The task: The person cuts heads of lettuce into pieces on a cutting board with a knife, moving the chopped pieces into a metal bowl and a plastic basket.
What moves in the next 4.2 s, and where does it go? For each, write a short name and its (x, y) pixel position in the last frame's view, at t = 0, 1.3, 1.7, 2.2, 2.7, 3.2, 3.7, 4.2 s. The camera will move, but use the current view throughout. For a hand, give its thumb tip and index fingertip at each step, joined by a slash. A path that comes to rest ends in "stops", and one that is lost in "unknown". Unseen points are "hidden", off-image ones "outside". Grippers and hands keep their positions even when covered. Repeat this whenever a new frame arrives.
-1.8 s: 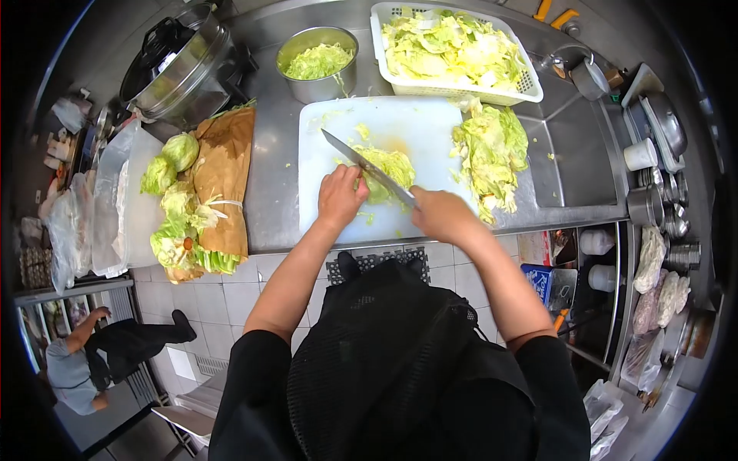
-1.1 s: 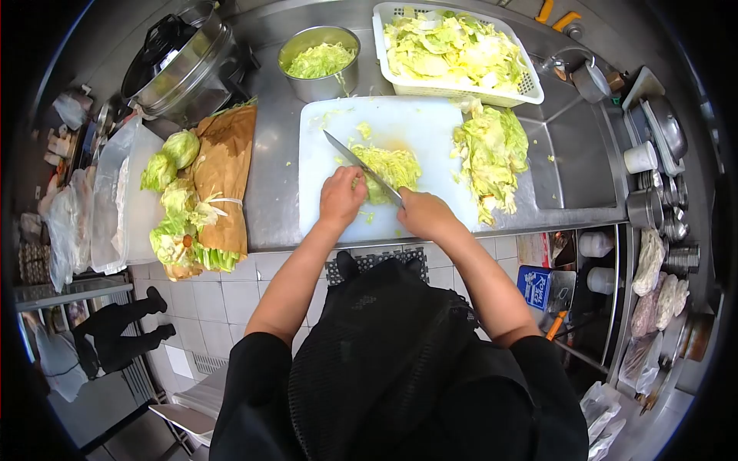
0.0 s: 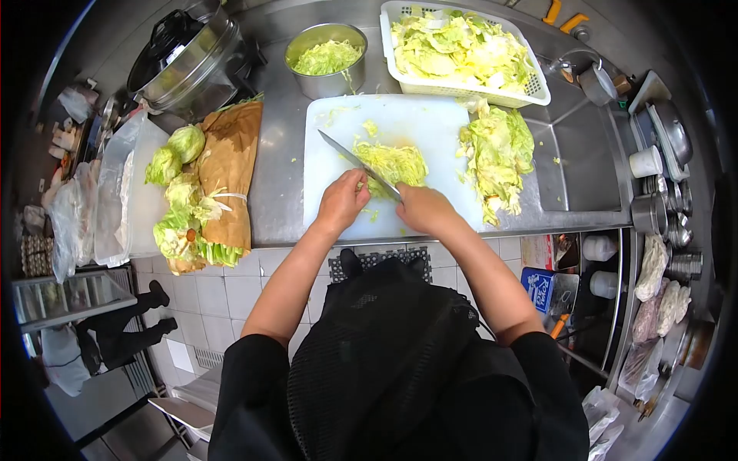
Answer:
steel cleaver knife: (367, 169) (366, 177) (362, 177) (373, 183) (438, 161) (409, 202) (360, 75) (410, 122)
pile of shredded lettuce: (390, 168) (390, 168) (391, 168) (391, 169) (394, 173) (400, 163) (340, 31) (321, 47)
left hand: (364, 188)/(362, 180) (363, 194)/(360, 185) (363, 196)/(361, 189) (362, 197)/(360, 192) (389, 176)/(369, 148) (411, 177)/(409, 154) (347, 34)/(340, 19) (348, 78)/(350, 69)
right hand: (407, 206)/(407, 197) (411, 216)/(410, 204) (400, 216)/(401, 206) (414, 221)/(416, 212) (446, 212)/(445, 210) (409, 242)/(411, 242) (361, 104)/(367, 105) (432, 169)/(442, 161)

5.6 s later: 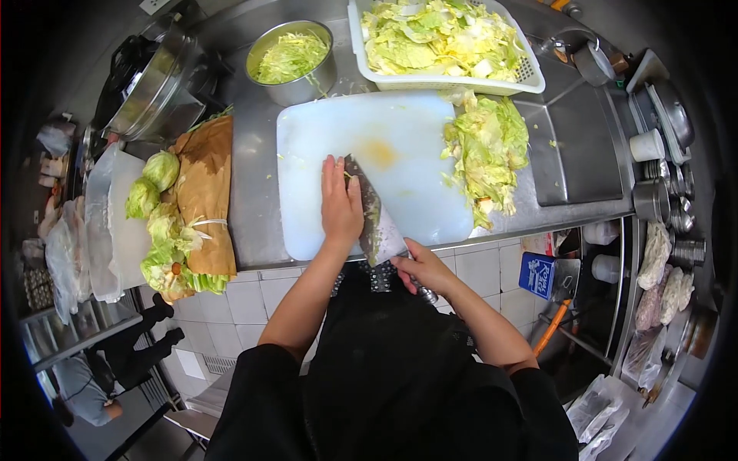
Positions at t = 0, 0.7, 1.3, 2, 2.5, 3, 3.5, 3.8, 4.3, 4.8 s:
steel cleaver knife: (377, 222) (399, 177) (401, 182) (398, 181) (419, 202) (420, 200) (395, 200) (380, 197) (351, 176) (377, 186)
head of lettuce: (142, 198) (142, 198) (144, 199) (193, 167) (311, 170) (306, 162) (337, 169) (337, 170) (334, 169) (324, 185)
left hand: (354, 181)/(341, 160) (259, 63)/(263, 57) (157, 181)/(137, 175) (184, 175)/(186, 135) (286, 169)/(294, 148) (276, 159)/(288, 145) (318, 153)/(315, 148) (314, 153)/(311, 150) (311, 156)/(310, 154) (314, 166)/(296, 166)
right hand: (391, 260)/(389, 252) (409, 227)/(414, 217) (413, 234)/(422, 217) (410, 234)/(422, 217) (434, 259)/(442, 242) (436, 257)/(444, 239) (426, 258)/(437, 247) (415, 253)/(424, 240) (377, 223)/(385, 214) (406, 229)/(411, 223)

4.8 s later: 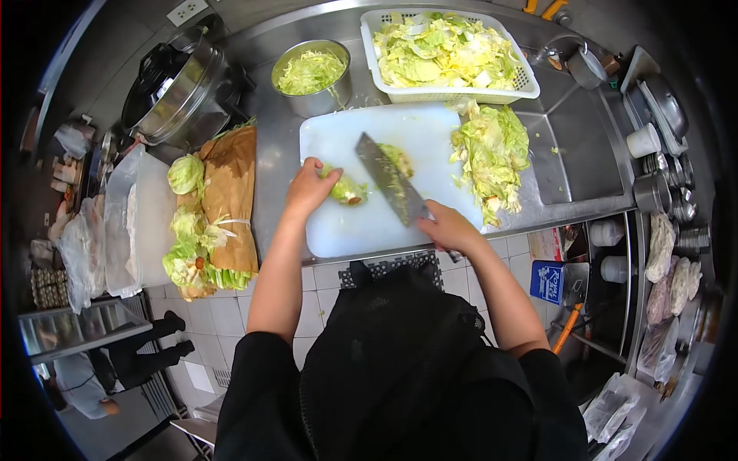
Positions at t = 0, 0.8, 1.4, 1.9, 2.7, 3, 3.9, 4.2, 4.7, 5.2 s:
steel cleaver knife: (394, 184) (398, 219) (407, 217) (392, 216) (430, 205) (430, 204) (430, 203) (429, 202) (436, 210) (433, 204)
head of lettuce: (345, 187) (336, 185) (338, 198) (341, 200) (366, 204) (368, 204) (366, 210) stops
cut lettuce half: (397, 161) (440, 160) stops
loose outer lettuce leaf: hidden hidden hidden hidden hidden hidden (328, 217) (330, 237) (460, 160) hidden
left hand: (336, 169)/(318, 170) (336, 172)/(333, 163) (338, 201)/(318, 203) (338, 198)/(321, 193) (367, 217)/(354, 195) (369, 201)/(362, 186) (315, 216)/(313, 217) (304, 240)/(299, 247) (449, 124)/(446, 126) (355, 170)/(352, 153)
right hand: (422, 223)/(426, 218) (439, 255)/(444, 242) (446, 263)/(450, 251) (428, 252)/(433, 244) (455, 247)/(459, 245) stops

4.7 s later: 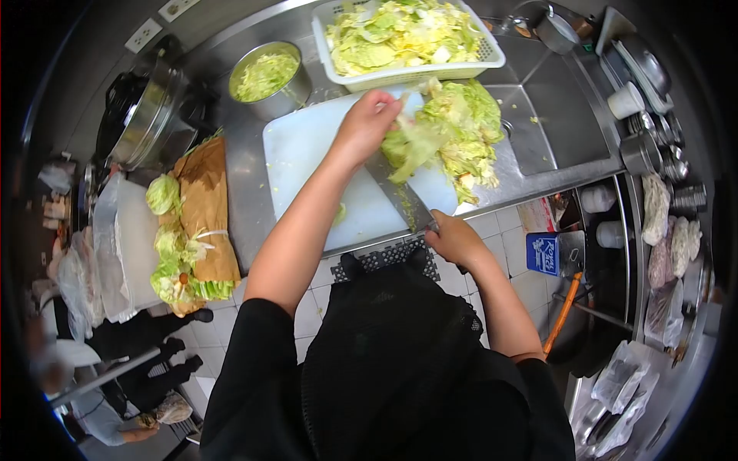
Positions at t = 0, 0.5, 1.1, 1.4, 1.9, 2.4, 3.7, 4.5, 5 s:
steel cleaver knife: (404, 196) (400, 190) (318, 203) (361, 204) (349, 189) (401, 155) (324, 173) stops
head of lettuce: (338, 212) (338, 212) (328, 197) (326, 199) (306, 200) (358, 149) (316, 184) stops
left hand: (400, 105)/(398, 107) (313, 167)/(310, 149) (333, 223)/(311, 200) (337, 216)/(304, 197) (287, 195)/(279, 187) (357, 169)/(348, 141) (313, 181)/(312, 174) stops
right hand: (427, 233)/(433, 225) (428, 235)/(431, 222) (365, 238)/(345, 218) (406, 243)/(396, 222) (382, 214)/(382, 214) (424, 195)/(430, 203) (371, 202)/(376, 195) (370, 200)/(373, 192) (359, 207)/(362, 199)

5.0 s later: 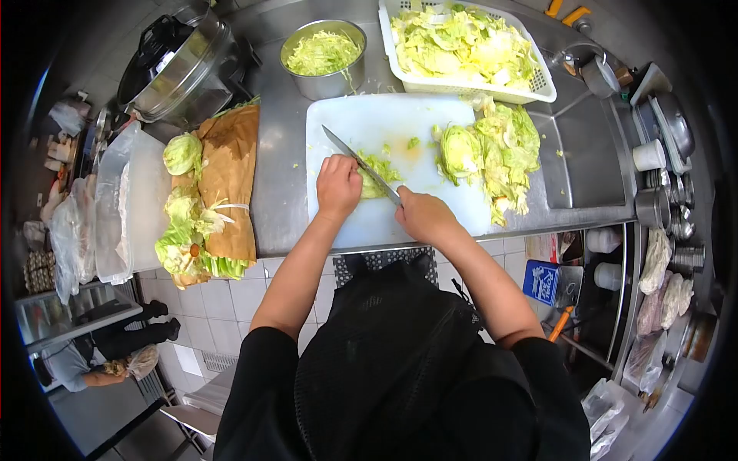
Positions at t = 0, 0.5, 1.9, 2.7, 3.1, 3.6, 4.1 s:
steel cleaver knife: (368, 169) (363, 166) (368, 173) (377, 170) (378, 170) (387, 170) (382, 173)
head of lettuce: (371, 176) (371, 176) (375, 173) (384, 175) stops
left hand: (352, 172)/(354, 165) (350, 180)/(351, 170) (354, 179)/(351, 173) (363, 178)/(361, 169) (369, 181)/(364, 172) (371, 183)/(364, 174) (362, 184)/(364, 174)
right hand: (403, 210)/(406, 202) (408, 203)/(406, 197) (410, 210)/(412, 202) (415, 207)/(416, 197) (415, 211)/(417, 201) (428, 210)/(428, 201) (427, 213)/(425, 204)

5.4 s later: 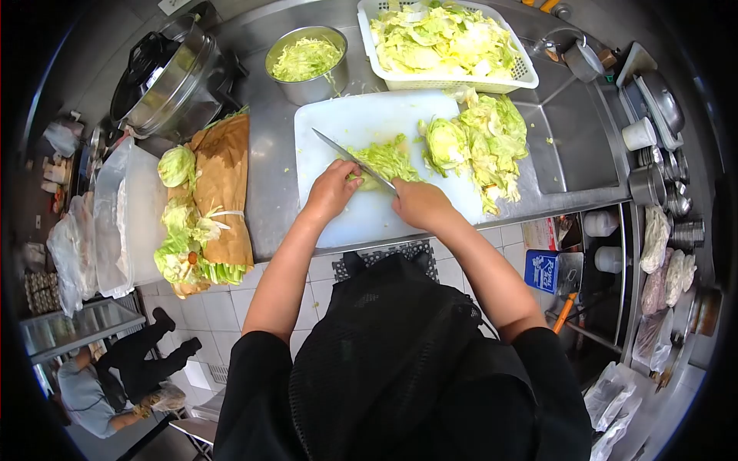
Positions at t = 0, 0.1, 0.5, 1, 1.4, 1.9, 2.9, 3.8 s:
steel cleaver knife: (361, 165) (366, 164) (369, 165) (370, 165) (365, 167) (358, 164) (358, 166) (440, 171)
head of lettuce: (381, 164) (381, 161) (382, 162) (383, 161) (384, 163) (383, 161) (382, 161) (398, 169)
left hand: (360, 182)/(356, 174) (359, 182)/(356, 175) (360, 182)/(355, 176) (362, 183)/(357, 175) (361, 183)/(356, 177) (358, 181)/(356, 174) (354, 186)/(355, 180) (382, 159)/(370, 141)
right hand: (398, 200)/(399, 192) (406, 194)/(407, 186) (413, 200)/(413, 193) (413, 196)/(412, 188) (400, 203)/(402, 195) (394, 196)/(395, 189) (394, 198)/(398, 188) (459, 215)/(458, 206)

